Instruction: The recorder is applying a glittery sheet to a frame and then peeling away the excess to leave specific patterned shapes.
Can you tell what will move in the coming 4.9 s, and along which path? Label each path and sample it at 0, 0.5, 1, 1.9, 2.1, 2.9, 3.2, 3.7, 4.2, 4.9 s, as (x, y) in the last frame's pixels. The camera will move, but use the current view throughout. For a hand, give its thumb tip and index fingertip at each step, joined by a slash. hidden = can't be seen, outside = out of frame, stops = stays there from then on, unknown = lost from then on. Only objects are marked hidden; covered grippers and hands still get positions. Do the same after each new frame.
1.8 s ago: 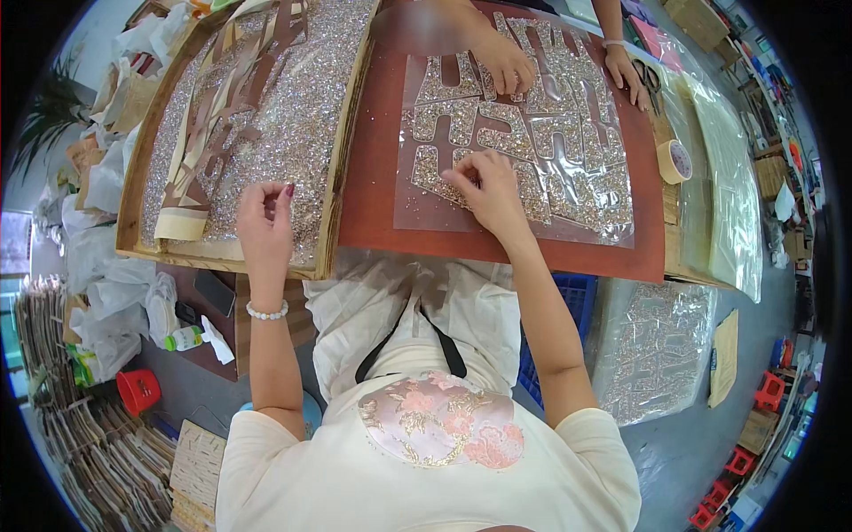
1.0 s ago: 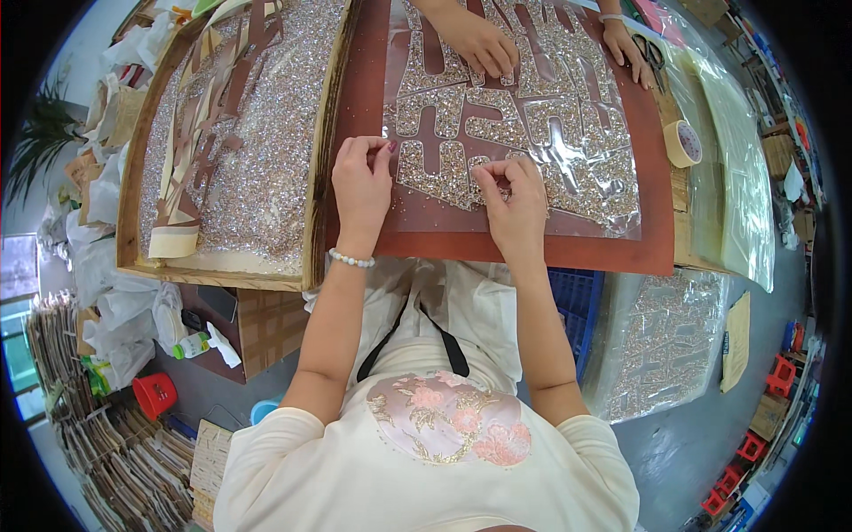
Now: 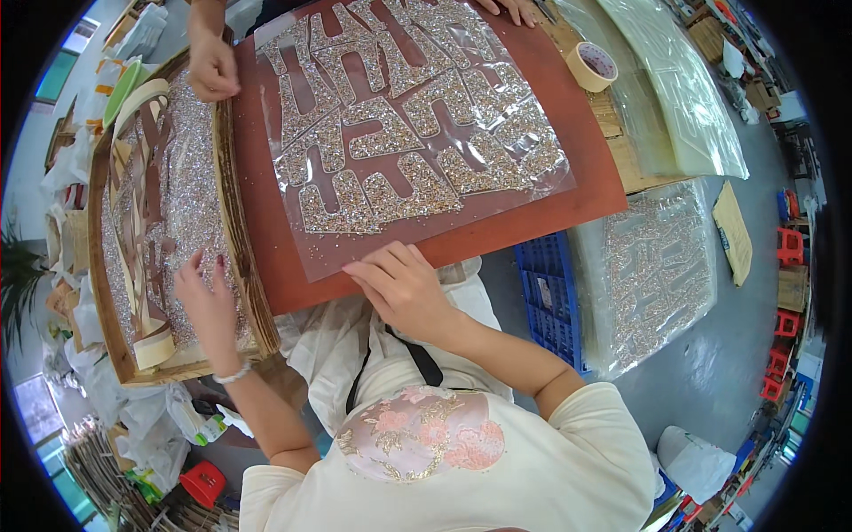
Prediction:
small glittery rhinestone: hidden (208, 250) (480, 180) (536, 176) (545, 174) hidden hidden hidden hidden hidden
small glittery rhinestone: hidden hidden hidden hidden hidden hidden hidden (222, 267) (494, 193) (503, 175)
left hand: (211, 261)/(196, 253) (206, 252)/(201, 249) (468, 183)/(468, 176) (522, 182)/(534, 171) (532, 185)/(544, 175) (392, 209)/(385, 201) (225, 294)/(213, 297) (221, 273)/(216, 276) (485, 194)/(480, 189) (496, 180)/(487, 176)
right hand: (366, 282)/(353, 269) (425, 297)/(416, 282) (519, 253)/(518, 239) (555, 239)/(558, 226) (555, 240)/(557, 227) (524, 200)/(539, 187) (511, 197)/(529, 186) (540, 209)/(540, 200) (565, 218)/(566, 209) (535, 193)/(530, 176)

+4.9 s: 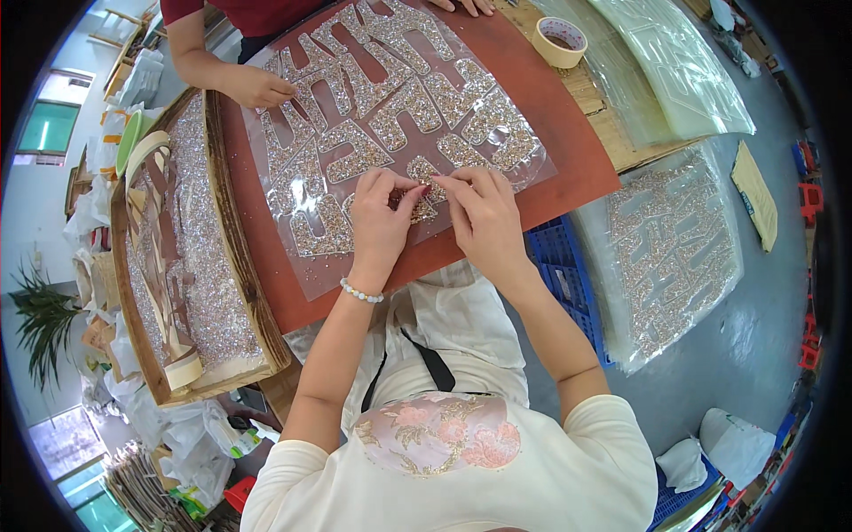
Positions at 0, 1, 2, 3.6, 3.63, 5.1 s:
small glittery rhinestone: hidden (236, 314) (436, 119) (404, 139) (405, 139) hidden
left hand: (420, 191)/(412, 189) (231, 317)/(225, 319) (426, 123)/(420, 120) (394, 145)/(390, 138) (396, 142)/(392, 136) (211, 322)/(205, 321)
right hand: (455, 197)/(444, 182) (454, 219)/(433, 194) (502, 171)/(495, 153) (474, 184)/(469, 167) (475, 183)/(470, 166) (416, 155)/(415, 140)

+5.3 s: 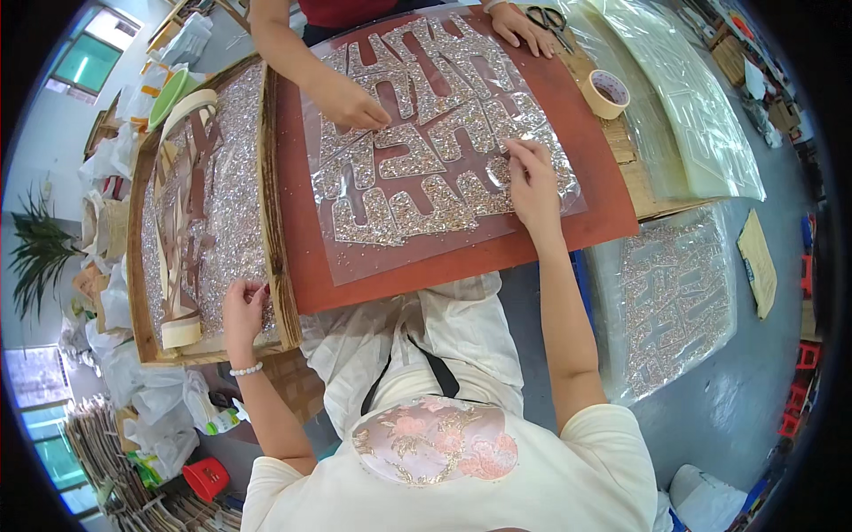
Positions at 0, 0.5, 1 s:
small glittery rhinestone: (265, 283) (395, 164) (462, 145)
left hand: (261, 287)/(254, 288) (388, 170)/(383, 168) (453, 149)/(452, 145)
right hand: (513, 161)/(505, 146) (505, 177)/(498, 160) (500, 169)/(493, 151)

